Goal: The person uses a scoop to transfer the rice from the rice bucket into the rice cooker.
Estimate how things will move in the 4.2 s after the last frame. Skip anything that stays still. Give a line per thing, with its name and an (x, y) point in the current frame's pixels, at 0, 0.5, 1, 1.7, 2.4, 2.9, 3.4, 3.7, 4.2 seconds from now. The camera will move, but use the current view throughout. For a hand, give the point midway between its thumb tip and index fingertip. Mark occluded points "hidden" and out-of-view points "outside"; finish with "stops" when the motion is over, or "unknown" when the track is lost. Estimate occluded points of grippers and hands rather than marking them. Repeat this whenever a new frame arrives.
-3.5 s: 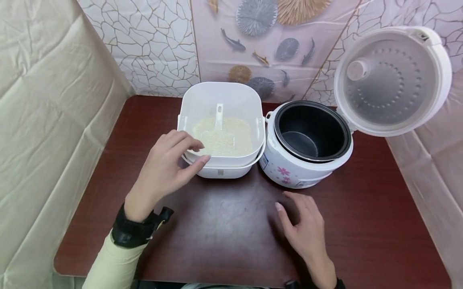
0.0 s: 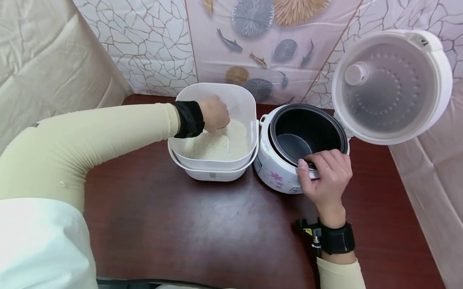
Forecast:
white plastic rice scoop: (213, 139) (211, 137) (202, 137) (202, 136) (201, 132) (206, 130) (208, 126) (212, 125) (214, 120)
left hand: (221, 126) (219, 120) (202, 125) (193, 126) (190, 122) (191, 122) (193, 120) stops

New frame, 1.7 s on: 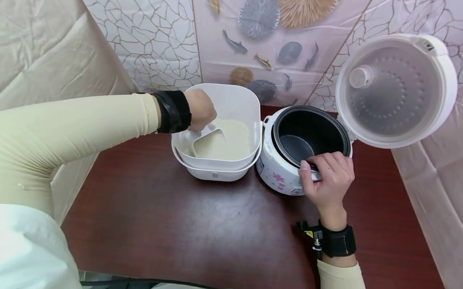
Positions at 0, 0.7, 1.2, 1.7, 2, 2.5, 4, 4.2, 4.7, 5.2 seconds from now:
white plastic rice scoop: (206, 136) (205, 132) (210, 130) (212, 126) (216, 125) (218, 120) (214, 112) (213, 107) (224, 97) (256, 96)
left hand: (197, 126) (194, 122) (195, 121) (197, 120) (200, 120) (199, 120) (193, 116) (192, 112) (201, 103) (230, 101)

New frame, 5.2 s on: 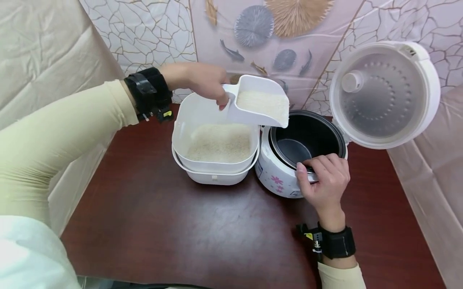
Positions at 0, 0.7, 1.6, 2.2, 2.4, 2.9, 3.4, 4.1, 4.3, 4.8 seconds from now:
white plastic rice scoop: (252, 100) (274, 109) (280, 117) (283, 116) (283, 115) (285, 118) stops
left hand: (227, 106) (247, 111) (255, 119) (259, 112) (260, 111) (262, 112) stops
right hand: (307, 163) (308, 161) (318, 165) stops

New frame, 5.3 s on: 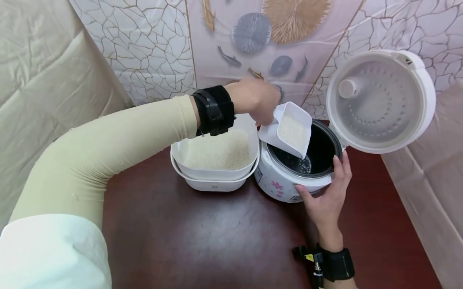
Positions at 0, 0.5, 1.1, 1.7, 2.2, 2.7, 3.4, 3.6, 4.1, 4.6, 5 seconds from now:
white plastic rice scoop: (286, 128) (288, 129) (288, 128) (292, 132) (298, 141) (302, 144) (302, 131) (300, 126) (291, 119) (264, 97) (224, 90)
left hand: (265, 121) (268, 120) (271, 116) (274, 121) (294, 129) (290, 136) (284, 127) (283, 127) (272, 121) (242, 101) (201, 92)

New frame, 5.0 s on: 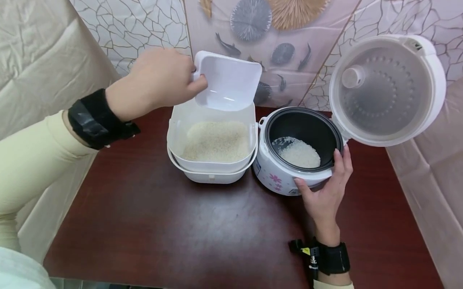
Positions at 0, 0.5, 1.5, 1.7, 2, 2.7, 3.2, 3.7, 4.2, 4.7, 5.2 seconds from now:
white plastic rice scoop: (221, 80) (215, 111) (220, 125) (221, 125) (221, 128) (213, 122) (201, 129) (202, 135) (204, 139) (206, 139) (208, 139)
left hand: (196, 83) (199, 116) (213, 125) (213, 125) (214, 128) (206, 123) (197, 127) (201, 132) (203, 136) (208, 132) unknown

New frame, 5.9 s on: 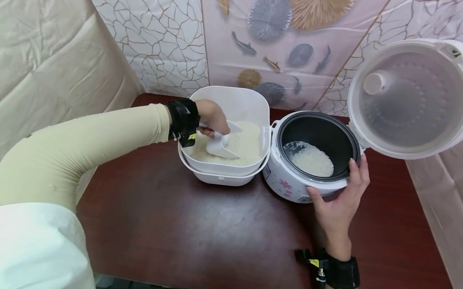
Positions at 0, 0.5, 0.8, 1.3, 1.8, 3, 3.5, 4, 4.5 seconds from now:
white plastic rice scoop: (222, 140) (227, 140) (229, 141) (229, 137) (228, 134) (219, 124) (222, 125) (225, 128) (227, 123)
left hand: (226, 135) (228, 135) (228, 137) (228, 129) (219, 126) (208, 121) (211, 123) (212, 125) (216, 121)

